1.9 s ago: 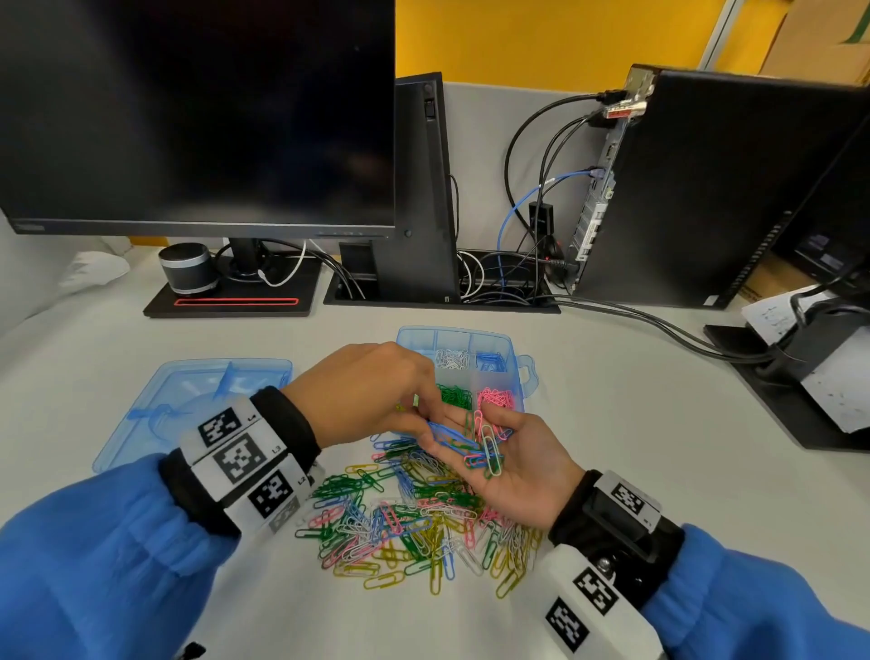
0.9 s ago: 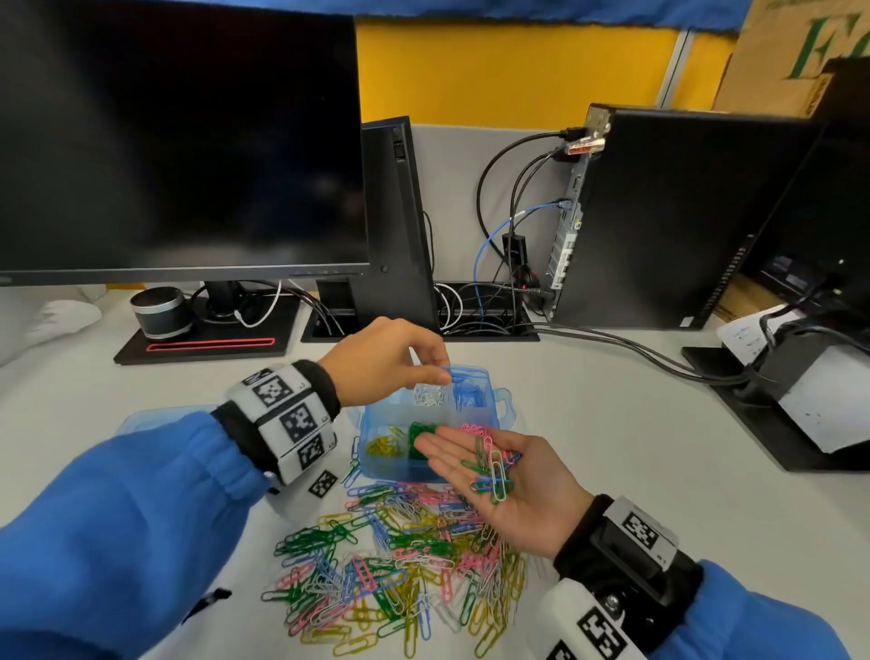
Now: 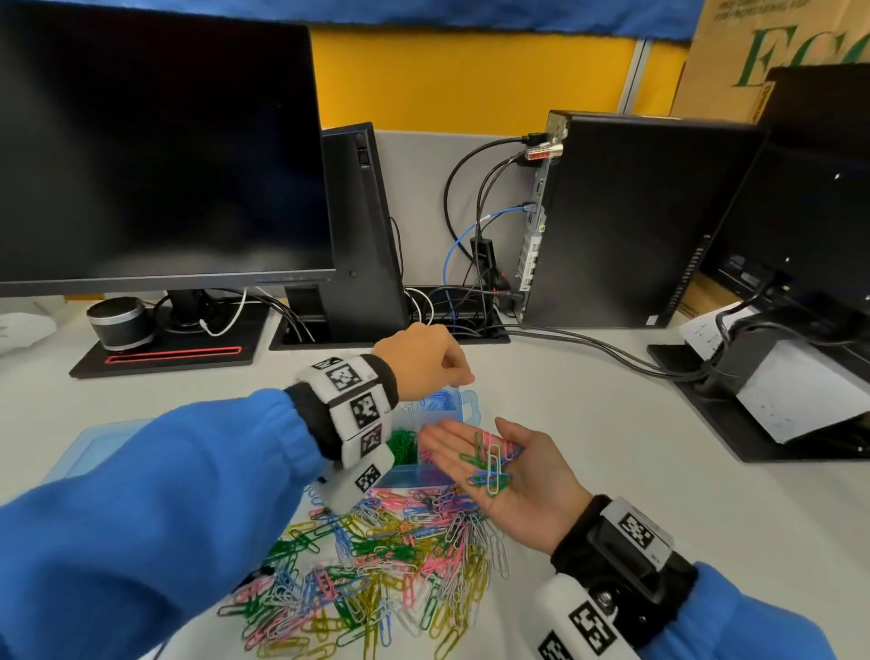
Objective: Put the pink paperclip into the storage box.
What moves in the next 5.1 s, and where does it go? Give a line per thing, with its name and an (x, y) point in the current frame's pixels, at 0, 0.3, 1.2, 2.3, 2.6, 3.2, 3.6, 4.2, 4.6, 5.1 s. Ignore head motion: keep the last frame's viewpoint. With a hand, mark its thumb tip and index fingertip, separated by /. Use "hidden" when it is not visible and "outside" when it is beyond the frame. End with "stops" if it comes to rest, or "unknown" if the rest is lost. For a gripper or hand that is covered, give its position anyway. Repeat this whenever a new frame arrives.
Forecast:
left hand: (475, 373)/(469, 378) (501, 472)/(460, 457) (386, 377)/(389, 381) (473, 456)/(480, 434) (470, 455)/(459, 451) (466, 458)/(464, 451) (400, 419)/(395, 419) (393, 416)/(386, 424) (412, 393)/(401, 401) (499, 454)/(492, 440)
right hand: (486, 424)/(434, 434) (489, 426)/(442, 427) (497, 428)/(445, 426) (494, 423)/(437, 421) (492, 429)/(440, 430) (483, 433)/(440, 429) (490, 432)/(439, 431) (490, 431)/(438, 431) (489, 429)/(436, 428) (505, 419)/(449, 418)

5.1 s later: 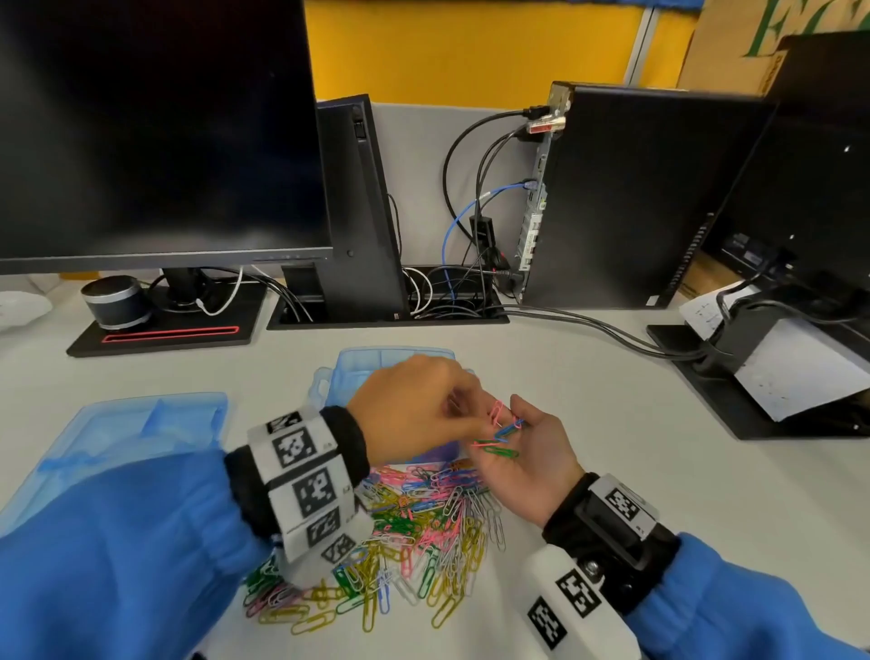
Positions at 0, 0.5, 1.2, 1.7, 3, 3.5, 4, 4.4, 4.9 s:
small bunch of colored paperclips: (502, 431) (492, 433) (493, 436) (505, 437) (490, 430) stops
left hand: (496, 429)/(490, 416) (481, 429)/(500, 420) (490, 435)/(479, 424) (502, 458)/(497, 449) (513, 437)/(495, 424) (487, 425)/(480, 428) (446, 371)/(440, 384) (438, 410)/(432, 411) (479, 420)/(481, 425)
right hand: (503, 396)/(447, 394) (495, 398)/(444, 388) (491, 396)/(453, 395) (492, 400)/(469, 405) (491, 401)/(460, 404) (474, 394)/(463, 396) (498, 401)/(445, 394) (496, 396)/(443, 384) (496, 397)/(439, 386)

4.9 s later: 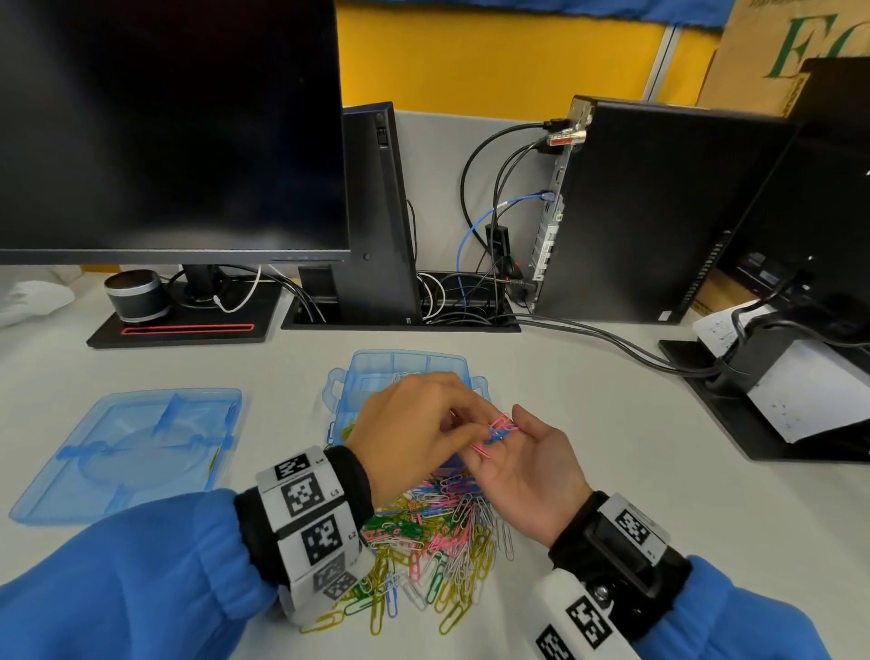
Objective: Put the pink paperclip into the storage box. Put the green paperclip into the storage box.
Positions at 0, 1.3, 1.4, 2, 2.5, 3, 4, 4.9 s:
small bunch of colored paperclips: (498, 433) (502, 439) (503, 437) (480, 387) hidden hidden hidden hidden
handful of mixed paperclips: hidden hidden hidden hidden hidden (424, 521) (388, 441) (391, 457)
linked white and yellow paperclips: hidden hidden hidden hidden hidden hidden (380, 413) (407, 396)
left hand: (493, 428)/(495, 433) (448, 360)/(446, 362) (454, 374)/(448, 371) (402, 390)/(409, 389) (349, 461)/(356, 465) (376, 513)/(381, 513) (376, 407)/(425, 407) (378, 419)/(426, 436)
right hand: (509, 405)/(453, 392) (512, 409)/(464, 399) (512, 406)/(467, 397) (491, 346)/(435, 357) (440, 441)/(425, 429) (455, 534)/(431, 504) (380, 424)/(377, 415) (400, 391)/(401, 387)

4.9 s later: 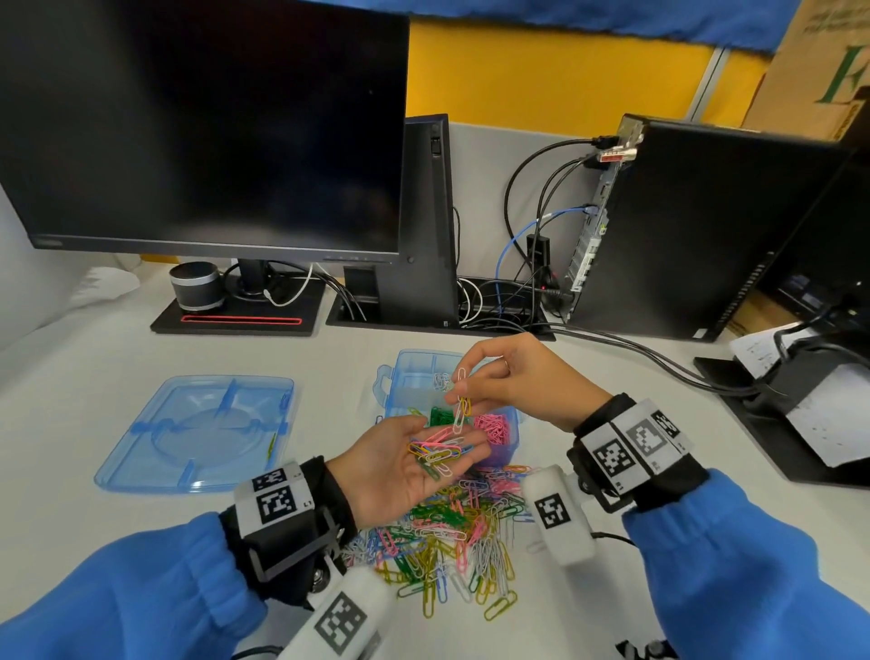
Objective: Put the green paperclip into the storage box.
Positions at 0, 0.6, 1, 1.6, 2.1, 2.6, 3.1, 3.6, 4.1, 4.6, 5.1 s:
handful of mixed paperclips: (436, 453) (441, 465) (442, 468) (426, 443) (430, 466) (426, 459) (406, 436) (408, 435) (414, 437) (409, 431) (407, 425)
linked white and yellow paperclips: (462, 395) (470, 394) (470, 372) hidden hidden hidden hidden hidden hidden hidden hidden
white paperclip: hidden hidden hidden (440, 419) (434, 420) (449, 384) hidden hidden hidden hidden hidden
white paperclip: hidden hidden hidden hidden hidden hidden (417, 443) (420, 412) hidden hidden hidden
left hand: (431, 415)/(477, 434) (464, 439)/(482, 440) (465, 441)/(483, 443) (408, 397)/(462, 426) (415, 420)/(462, 444) (410, 415)/(460, 439) (389, 392)/(444, 409) (394, 396)/(447, 413) (402, 406)/(445, 418) (399, 402)/(441, 412) (390, 393)/(436, 407)
right hand: (456, 390)/(456, 385) (464, 380)/(461, 385) (459, 357)/(457, 363) (446, 423)/(436, 415) (443, 412)/(445, 410) (461, 371)/(453, 360) (416, 461)/(401, 445) (424, 412)/(425, 415) (462, 352)/(461, 363) (456, 356)/(453, 360) (429, 372)/(431, 371)

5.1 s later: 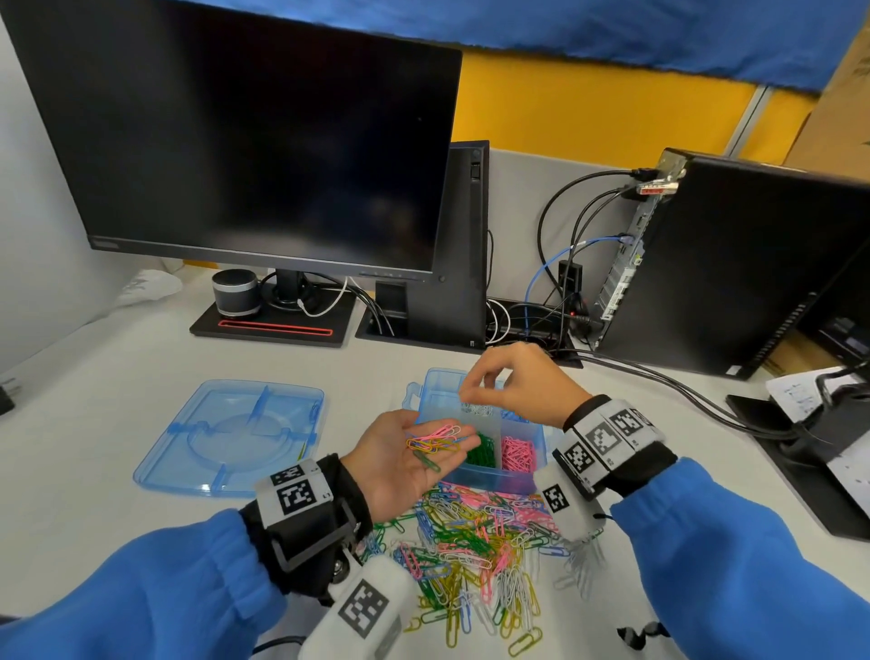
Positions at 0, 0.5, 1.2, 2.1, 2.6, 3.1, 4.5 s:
handful of mixed paperclips: (434, 445) (434, 444) (431, 444) (436, 451) (438, 450) (434, 463) (410, 419)
left hand: (422, 413)/(467, 430) (425, 413)/(466, 429) (414, 393)/(471, 424) (421, 406)/(462, 429) (422, 399)/(467, 431) (420, 395)/(472, 430) (394, 367)/(443, 396)
right hand: (461, 394)/(462, 393) (470, 408)/(476, 408) (442, 433)/(445, 429) (529, 416)/(530, 426) (466, 444)/(462, 443) (425, 446)/(433, 444) (441, 387)/(441, 394)

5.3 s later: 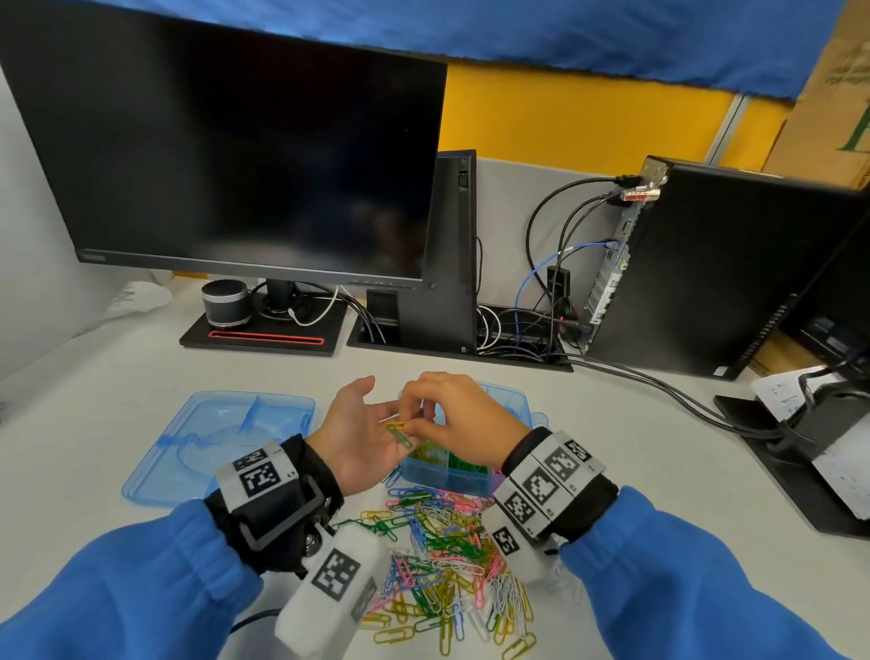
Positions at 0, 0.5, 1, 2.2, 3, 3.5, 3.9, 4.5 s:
handful of mixed paperclips: (398, 433) (414, 412) hidden hidden hidden hidden hidden hidden
few white paperclips: hidden hidden hidden hidden (566, 576) (550, 567) (537, 559) (518, 567)
left hand: (379, 378)/(425, 401) (384, 353)/(416, 371) (496, 392)/(507, 403) (452, 488)/(461, 507) (435, 480)/(449, 506) (437, 493)/(454, 518) stops
right hand: (405, 426)/(404, 423) (463, 402)/(459, 402) (499, 504)/(494, 503) (497, 412)/(496, 421) (580, 571)/(554, 554) (554, 581)/(559, 575) (540, 565)/(538, 555) (520, 583)/(509, 567)

